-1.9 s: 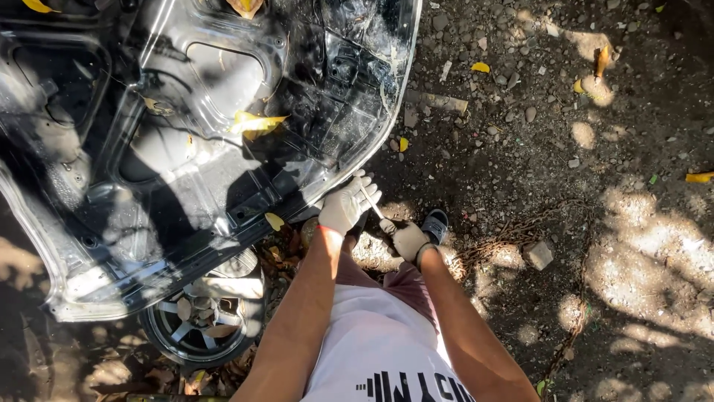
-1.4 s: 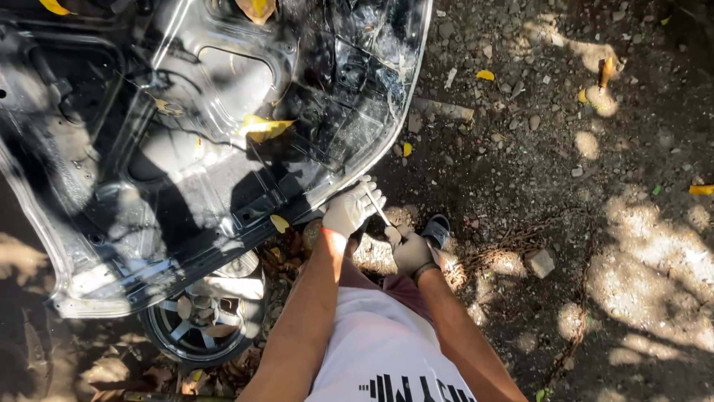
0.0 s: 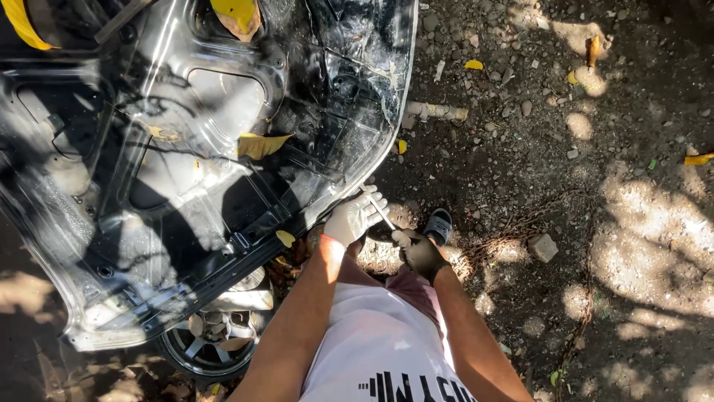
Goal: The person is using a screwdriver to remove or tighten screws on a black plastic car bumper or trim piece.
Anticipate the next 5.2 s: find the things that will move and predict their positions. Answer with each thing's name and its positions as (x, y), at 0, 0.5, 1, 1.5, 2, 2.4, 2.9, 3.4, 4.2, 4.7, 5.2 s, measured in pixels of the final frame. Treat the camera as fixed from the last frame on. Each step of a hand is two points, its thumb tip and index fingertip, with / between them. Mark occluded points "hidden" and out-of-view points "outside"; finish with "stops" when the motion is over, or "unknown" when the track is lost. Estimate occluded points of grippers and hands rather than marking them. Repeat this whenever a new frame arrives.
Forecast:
long metal screwdriver: (387, 220) (389, 220) (386, 224) (382, 222) (388, 224) (375, 228) (383, 224) (393, 231) (391, 219) stops
left hand: (366, 192)/(377, 188) (365, 193)/(378, 189) (368, 193)/(378, 190) (369, 192)/(380, 192) (364, 191)/(375, 190) (361, 192)/(371, 195) (366, 190)/(376, 188) (376, 202)/(384, 200) (372, 185)/(380, 183) (369, 185)/(377, 185) (359, 180)/(372, 181)
right hand: (394, 232)/(395, 245) (394, 233)/(399, 240) (391, 232)/(387, 242) (388, 231)/(388, 251) (392, 232)/(387, 239) (378, 243)/(383, 250) (386, 232)/(384, 243) (403, 240)/(397, 253) (396, 225)/(396, 243) (391, 233)/(390, 242) (397, 228)/(397, 243)

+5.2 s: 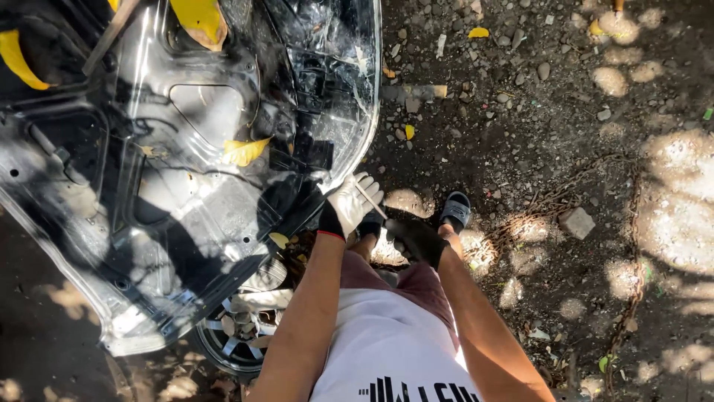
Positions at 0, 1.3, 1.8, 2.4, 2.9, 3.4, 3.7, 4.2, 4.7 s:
long metal screwdriver: (379, 211) (378, 200) (392, 192) (367, 198) (367, 193) (366, 187) (368, 181) (361, 201) (368, 205)
left hand: (350, 176)/(365, 174) (393, 229)/(396, 211) (431, 223)/(417, 213) (414, 210)/(406, 213) (409, 214)/(389, 218) (403, 208)/(404, 204) (408, 201)/(406, 197) (394, 223)/(396, 221) (391, 223)/(390, 214)
right hand: (388, 221)/(391, 236) (397, 231)/(400, 230) (408, 216)/(413, 216) (395, 237)/(388, 243) (400, 217)/(397, 213) (396, 223)/(394, 213) (412, 213)/(399, 204) (391, 224)/(386, 226) (382, 229)/(374, 209)

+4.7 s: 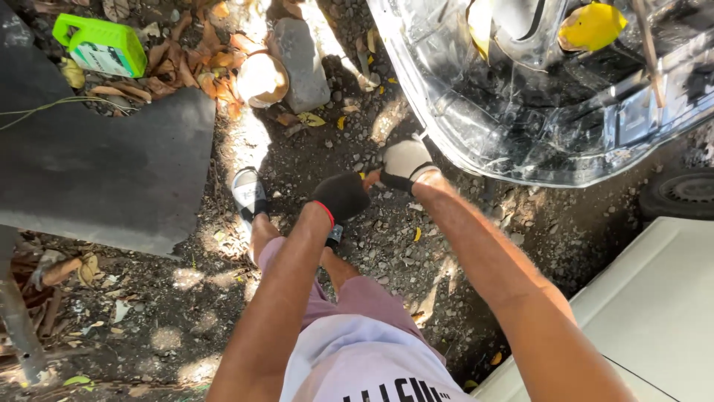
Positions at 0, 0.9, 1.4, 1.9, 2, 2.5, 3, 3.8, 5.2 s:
long metal screwdriver: (393, 163) (399, 169) (404, 164) (381, 177) (361, 215) (408, 169) (408, 168) (402, 158) (407, 158)
left hand: (368, 184)/(369, 182) (389, 196)/(379, 200) (389, 199)/(386, 196) (364, 211)/(368, 202) (352, 220)/(355, 217) (391, 206)/(383, 216) (402, 193)/(401, 202) (376, 188)/(376, 191) (388, 201)/(385, 199)
right hand: (368, 176)/(386, 168) (404, 166)/(407, 163) (419, 147)/(398, 154) (395, 162)/(373, 175) (376, 185)/(365, 193) (416, 153)/(393, 157) (423, 140)/(404, 152) (415, 138)/(393, 145) (422, 141)/(405, 158)

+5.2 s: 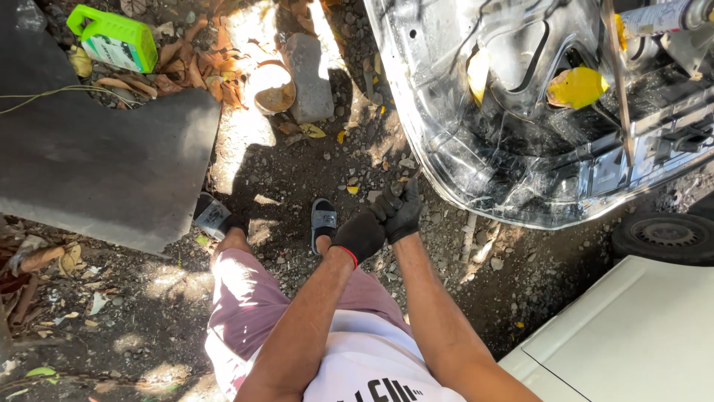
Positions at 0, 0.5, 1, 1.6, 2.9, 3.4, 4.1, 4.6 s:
long metal screwdriver: (402, 190) (386, 205) (397, 198) (395, 196) (400, 192) (398, 190) (407, 198) (399, 189)
left hand: (379, 227)/(377, 224) (361, 240)/(359, 230) (393, 216)/(383, 213) (378, 213)/(381, 210) (380, 217)/(389, 217) (383, 212)/(380, 212) (390, 215)/(387, 215) (382, 212)/(381, 210)
right hand: (417, 176)/(399, 191) (394, 193)/(373, 211) (375, 198)/(359, 199) (368, 197)/(355, 194) (370, 203)/(360, 209) (380, 208)/(372, 211) (388, 211)/(372, 205) (384, 197)/(369, 210)

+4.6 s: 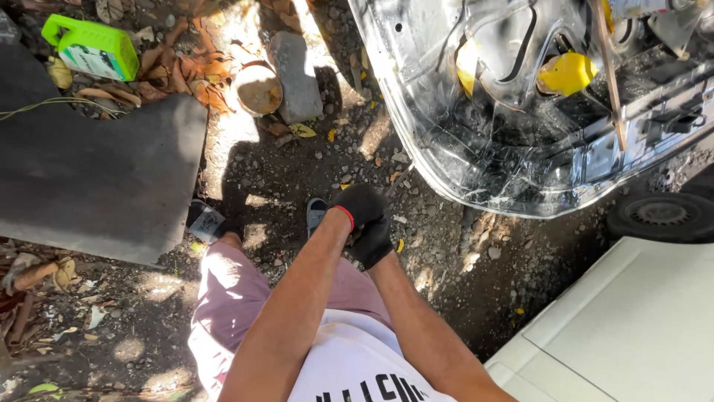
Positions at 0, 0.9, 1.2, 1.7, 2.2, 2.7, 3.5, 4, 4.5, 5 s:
long metal screwdriver: (389, 190) (382, 187) (381, 186) (380, 188) (369, 187) (360, 196) (386, 197) (394, 200) (384, 216) (371, 192)
left hand: (373, 213)/(373, 211) (371, 204)/(365, 205) (364, 207)/(362, 202) (358, 208)/(357, 209) (351, 205)/(347, 203) (350, 227)/(344, 227) (383, 222)/(376, 217) (374, 243)/(362, 244) (322, 172)/(324, 173) (436, 115)/(447, 98)
right hand: (375, 199)/(359, 213) (386, 211)/(392, 201) (364, 199)/(366, 195) (356, 200)/(363, 200) (346, 201)/(351, 199) (358, 221)/(358, 214) (374, 200)/(374, 215) (383, 217)/(381, 231) (381, 223)/(372, 233) (364, 209)/(341, 216)

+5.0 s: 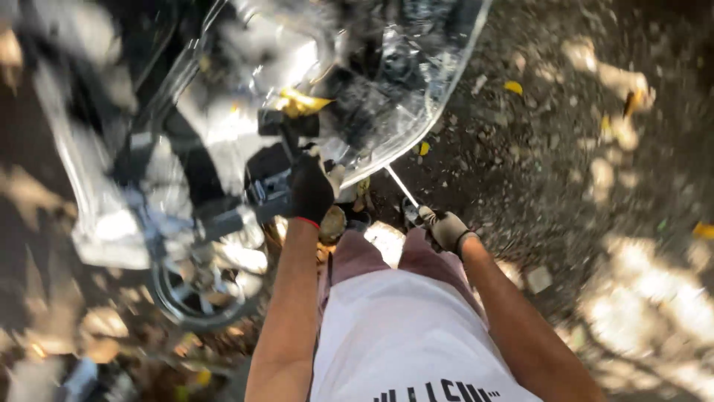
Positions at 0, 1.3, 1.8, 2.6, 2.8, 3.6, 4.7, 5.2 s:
long metal screwdriver: (408, 195) (407, 200) (405, 196) (408, 202) (413, 197) (404, 201) (390, 208) (404, 202)
pointed yellow leaf: (302, 103) (302, 103) (302, 103) (338, 113) (312, 112) stops
left hand: (338, 165)/(324, 150) (345, 132)/(319, 96) (341, 178)/(337, 170) (350, 172)/(348, 153) (315, 172)/(318, 160) (381, 161)/(390, 164) (368, 174)/(381, 172) (392, 171)/(402, 169)
right hand: (422, 208)/(424, 228) (416, 213)/(411, 231) (415, 217)/(409, 227) (414, 214)/(415, 229) (418, 208)/(416, 228) (413, 213)/(411, 230) (388, 219)/(387, 227) (411, 217)/(411, 218)

